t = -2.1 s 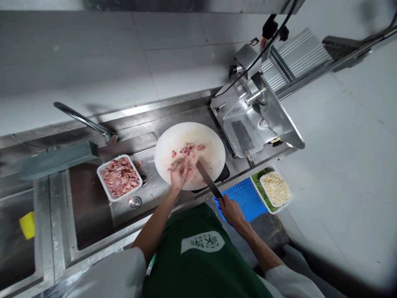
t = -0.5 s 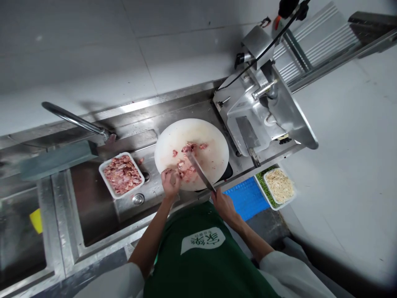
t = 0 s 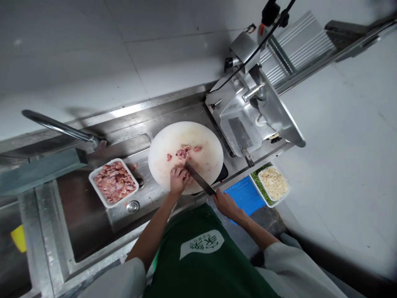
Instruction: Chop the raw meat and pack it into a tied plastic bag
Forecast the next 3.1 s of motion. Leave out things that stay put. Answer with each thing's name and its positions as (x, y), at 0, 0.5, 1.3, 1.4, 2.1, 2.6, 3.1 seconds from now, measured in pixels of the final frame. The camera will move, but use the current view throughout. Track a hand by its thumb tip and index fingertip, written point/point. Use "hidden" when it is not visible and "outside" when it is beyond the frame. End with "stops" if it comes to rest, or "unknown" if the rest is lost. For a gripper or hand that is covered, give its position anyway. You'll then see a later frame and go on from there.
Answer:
steel cleaver: (198, 177) (221, 158) (222, 158) (222, 158) (167, 163) (179, 178) (222, 167)
pile of chopped raw meat: (184, 161) (187, 159) (192, 155) (192, 158) (184, 165) (184, 165) (189, 163)
left hand: (187, 173)/(188, 172) (191, 151)/(193, 150) (194, 145)/(192, 148) (189, 154)/(186, 156) (145, 194)/(146, 194) (170, 180)/(172, 180) (189, 152)/(186, 144)
right hand: (214, 194)/(216, 196) (228, 176)/(228, 180) (224, 175)/(225, 181) (224, 174)/(225, 181) (190, 189)/(188, 183) (196, 189)/(196, 190) (225, 182)/(226, 186)

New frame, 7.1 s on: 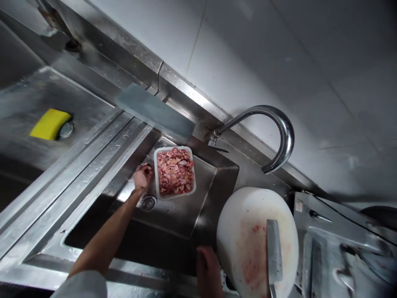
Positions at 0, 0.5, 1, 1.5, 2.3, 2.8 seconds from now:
white plastic tray of meat: (175, 171) (174, 170) (161, 170) stops
left hand: (152, 170)/(154, 169) (172, 167)/(165, 160) (169, 170)/(164, 160) (164, 173)/(162, 160) (159, 165)/(161, 155) (158, 185)/(157, 174)

